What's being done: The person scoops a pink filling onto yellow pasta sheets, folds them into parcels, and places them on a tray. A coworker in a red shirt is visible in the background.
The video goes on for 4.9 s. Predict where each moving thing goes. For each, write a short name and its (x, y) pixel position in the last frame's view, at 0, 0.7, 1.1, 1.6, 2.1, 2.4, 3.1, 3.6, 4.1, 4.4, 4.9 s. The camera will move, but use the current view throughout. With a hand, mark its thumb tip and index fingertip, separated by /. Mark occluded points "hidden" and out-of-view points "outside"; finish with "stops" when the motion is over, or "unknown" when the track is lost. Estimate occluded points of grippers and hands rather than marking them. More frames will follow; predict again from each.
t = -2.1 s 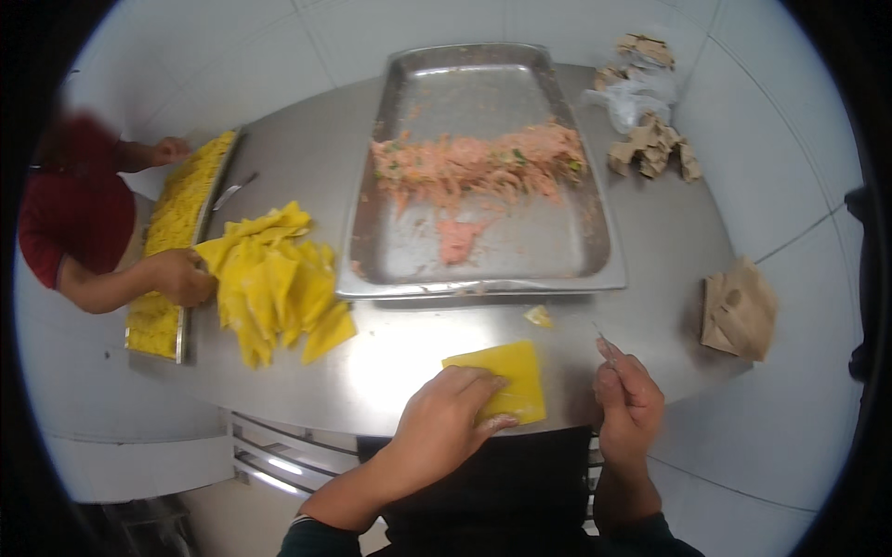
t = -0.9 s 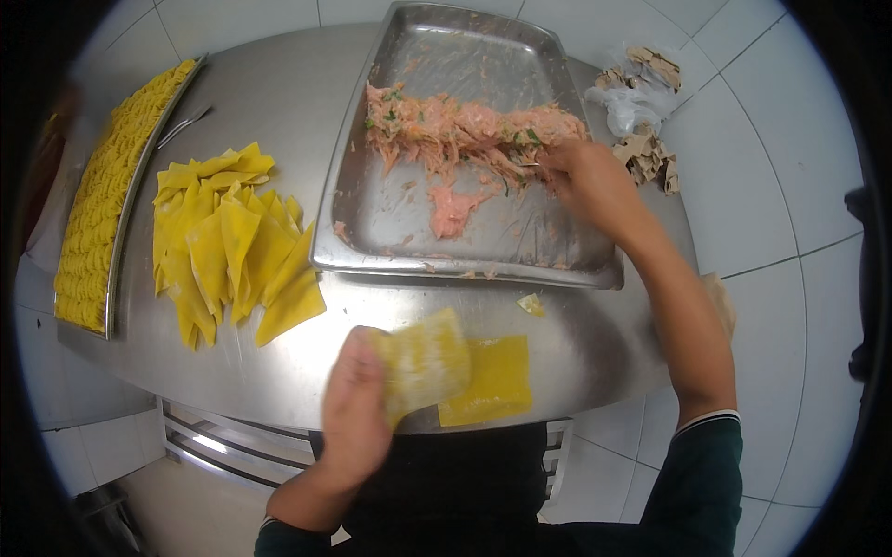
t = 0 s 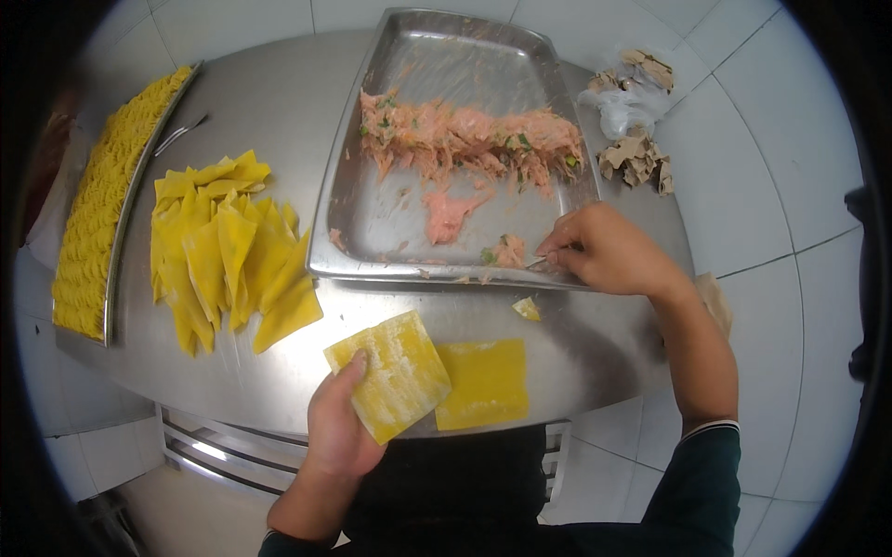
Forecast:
metal spreading knife: (537, 262) (475, 388) (470, 394) (449, 387) (449, 458) (506, 395) (533, 410) (566, 388) (550, 413) (557, 354) (600, 349)
yellow pasta sheet: (392, 375) (421, 372) (390, 359) (393, 354) (405, 370) (422, 386) (428, 405) (473, 402) (436, 382) (144, 234) (144, 234)
yellow pasta sheet: (482, 383) (482, 383) (482, 383) (482, 383) (482, 383) (482, 383) (482, 383) (482, 383) (482, 383) (482, 383) (480, 364)
left hand: (349, 354)/(380, 335) (379, 344)/(422, 323) (365, 343)/(408, 318) (361, 344)/(411, 313) (386, 357)/(432, 335) (460, 412)/(476, 370) (467, 423)/(460, 398) (492, 419)/(488, 386) (433, 400)/(439, 366) (396, 388)/(381, 346) (508, 405)/(506, 388)
right hand: (561, 256)/(547, 254) (515, 415)/(496, 389) (503, 418)/(487, 391) (493, 421)/(480, 394) (459, 445)/(453, 420) (500, 406)/(514, 383) (526, 414)/(531, 382) (510, 414)/(506, 387) (516, 406)/(527, 384) (550, 375)/(554, 351) (603, 366)/(605, 343)

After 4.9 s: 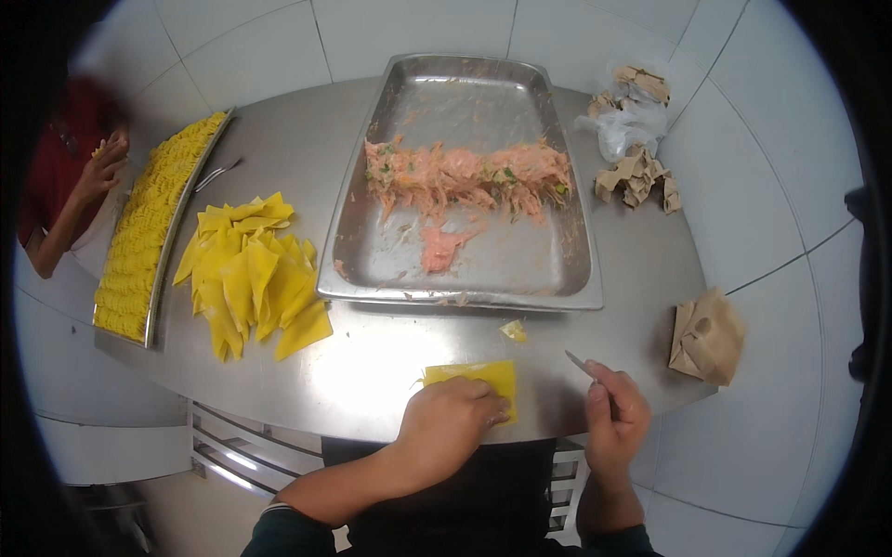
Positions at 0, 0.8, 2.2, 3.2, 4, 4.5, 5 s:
metal spreading knife: (585, 369) (501, 185) (451, 360) (492, 290) (464, 408) (499, 432) (528, 420)
yellow pasta sheet: (477, 383) (411, 392) (415, 373) (392, 337) (409, 374) (462, 406) (467, 436)
left hand: (499, 422)/(497, 406) (368, 361)/(407, 354) (361, 352)/(409, 331) (338, 326)/(380, 288) (355, 355)/(403, 332) (422, 409)/(466, 389) (476, 449)/(476, 417)
right hand: (588, 386)/(590, 363) (529, 194)/(516, 184) (501, 390)/(471, 358) (519, 331)/(509, 298) (489, 430)/(476, 405) (486, 427)/(501, 402) (503, 430)/(511, 423)

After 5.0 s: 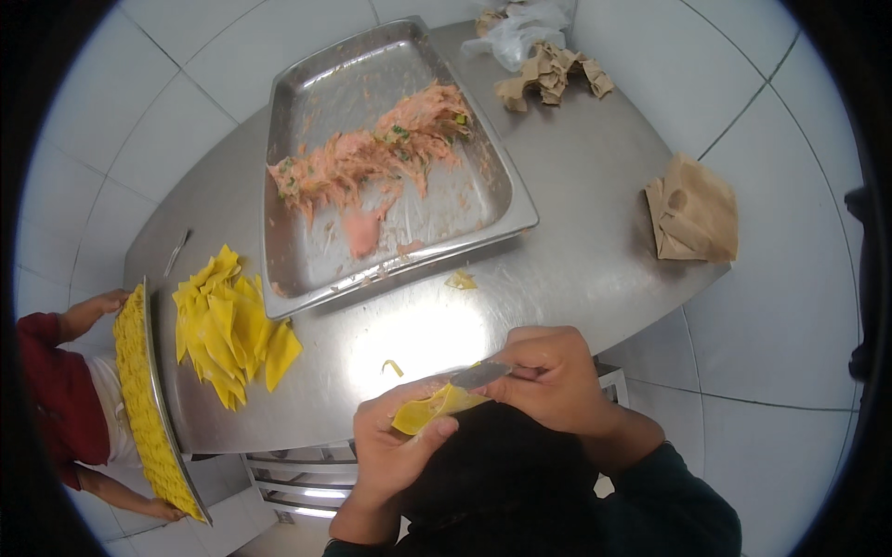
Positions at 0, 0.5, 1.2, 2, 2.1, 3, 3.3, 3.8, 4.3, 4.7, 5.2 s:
metal spreading knife: (495, 372) (520, 324) (521, 351) (532, 303) (543, 303) (555, 292) stops
yellow pasta sheet: (436, 407) (464, 374) (450, 381) hidden hidden hidden hidden hidden hidden hidden hidden
brown paper packet wrapping: (695, 209) (695, 209) (695, 209) (695, 209) (695, 209) (719, 225) (525, 374) (447, 394) (449, 375) (460, 370) (514, 388)
left hand: (452, 418)/(444, 384) (418, 392)/(416, 367) (410, 388)/(414, 377) (453, 385)/(451, 376) (446, 385)/(440, 386) (454, 384)/(447, 372) (492, 442)/(445, 299) (485, 446)/(365, 309) (460, 440)/(402, 311) (481, 405)/(419, 318) (512, 412)/(506, 358)
right hand: (471, 391)/(483, 380) (475, 385)/(460, 354) (486, 379)/(487, 355) (548, 319)/(547, 301) (559, 320)/(558, 299) (720, 251)/(744, 222) (559, 435)/(567, 324) (454, 465)/(469, 315) (477, 420)/(470, 351) (496, 382)/(488, 324) (554, 396)/(513, 352)

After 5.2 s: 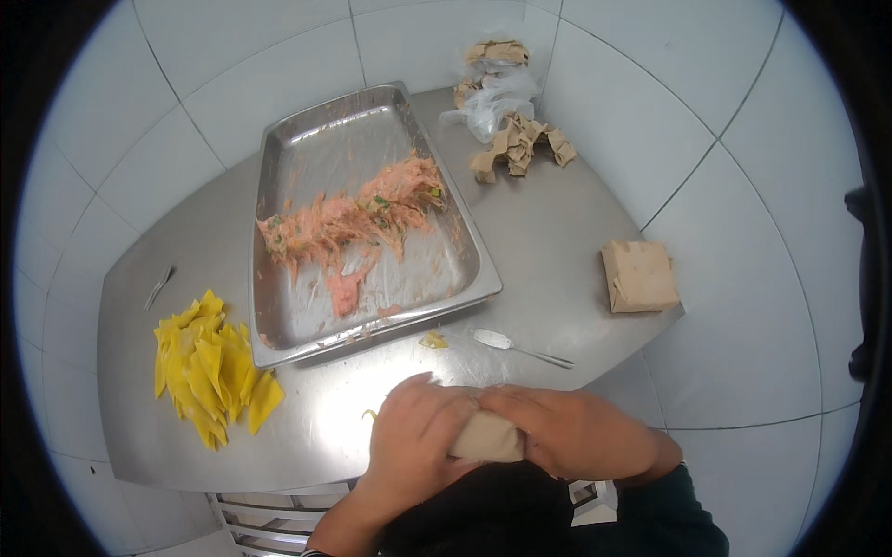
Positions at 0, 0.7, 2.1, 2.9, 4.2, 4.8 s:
brown paper packet wrapping: (484, 432) (444, 418) (422, 451) (487, 435) (440, 419) (443, 431)
stack of yellow pasta sheets: hidden hidden (385, 421) (417, 442) (406, 404) (411, 401)
clear plastic bag: hidden hidden (400, 410) (420, 439) (408, 401) (416, 398)
left hand: (482, 454)/(476, 406) (467, 448)/(398, 360) (375, 429)/(400, 353) (445, 476)/(414, 372) (396, 394)/(394, 384) (392, 390)/(392, 385)
right hand: (519, 437)/(481, 400) (479, 442)/(461, 403) (416, 475)/(422, 422) (533, 453)/(549, 406) (456, 385)/(442, 357) (469, 400)/(444, 383)

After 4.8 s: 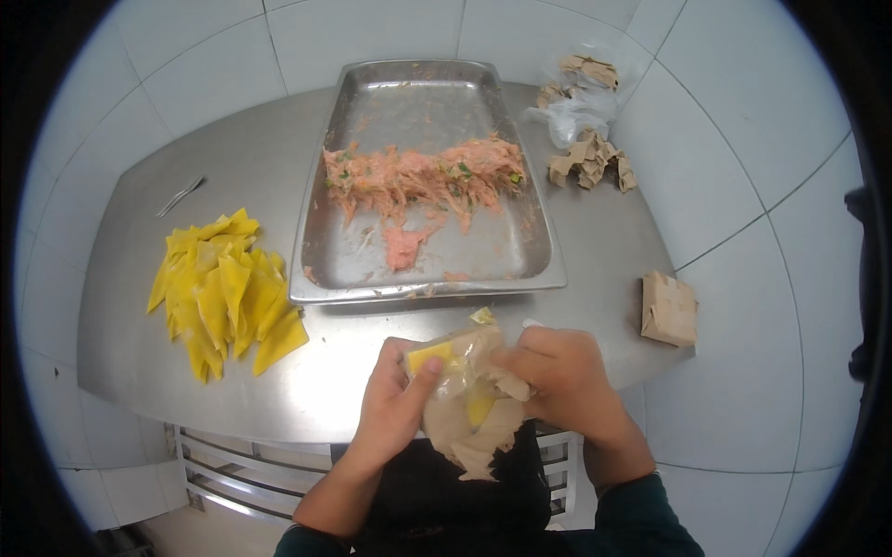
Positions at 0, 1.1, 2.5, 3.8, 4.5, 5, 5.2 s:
brown paper packet wrapping: (474, 411) (631, 222) (619, 186) stops
stack of yellow pasta sheets: (449, 373) (449, 376) (436, 384) (434, 388) (429, 391) (427, 389) (420, 390)
clear plastic bag: (454, 372) (449, 376) (436, 384) (436, 386) (423, 389) (373, 400) (392, 397)
left hand: (435, 358)/(430, 353) (402, 357)/(410, 349) (447, 451)/(447, 375) (392, 384)/(406, 355) (367, 397)/(362, 394) (319, 398)/(320, 387) (357, 400)/(356, 378)
right hand: (511, 384)/(495, 361) (660, 201)/(672, 186) (443, 403)/(460, 369) (436, 448)/(434, 408) (438, 450)/(436, 403) (417, 411)/(430, 375) (425, 411)/(445, 397)

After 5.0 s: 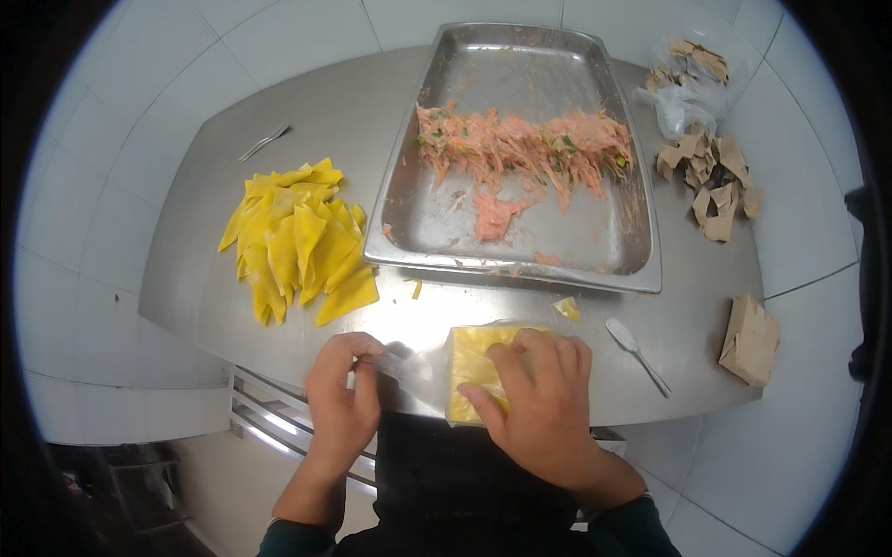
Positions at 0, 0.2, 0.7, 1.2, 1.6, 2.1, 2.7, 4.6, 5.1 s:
stack of yellow pasta sheets: (491, 373) (483, 373) (505, 399) (500, 433) (434, 386) (539, 378) (709, 512) (564, 436) (550, 413)
clear plastic bag: (432, 373) (453, 375) (515, 421) (558, 436) (492, 390) (525, 335) (582, 363) (736, 236) (736, 236)
left hand: (377, 360)/(380, 350) (416, 369)/(419, 347) (496, 405)/(481, 355) (477, 405)/(512, 379) (416, 367)/(460, 346) (511, 392)/(505, 334) (496, 343)/(533, 320) (530, 352)/(600, 382) (567, 478)/(609, 360)
right hand: (474, 394)/(497, 360) (483, 396)/(507, 386) (597, 466)/(593, 456) (697, 451)/(663, 445) (537, 439)/(542, 426) (609, 400)/(568, 355) (765, 498)/(749, 485) (556, 459)/(595, 366) (608, 357)/(542, 312)

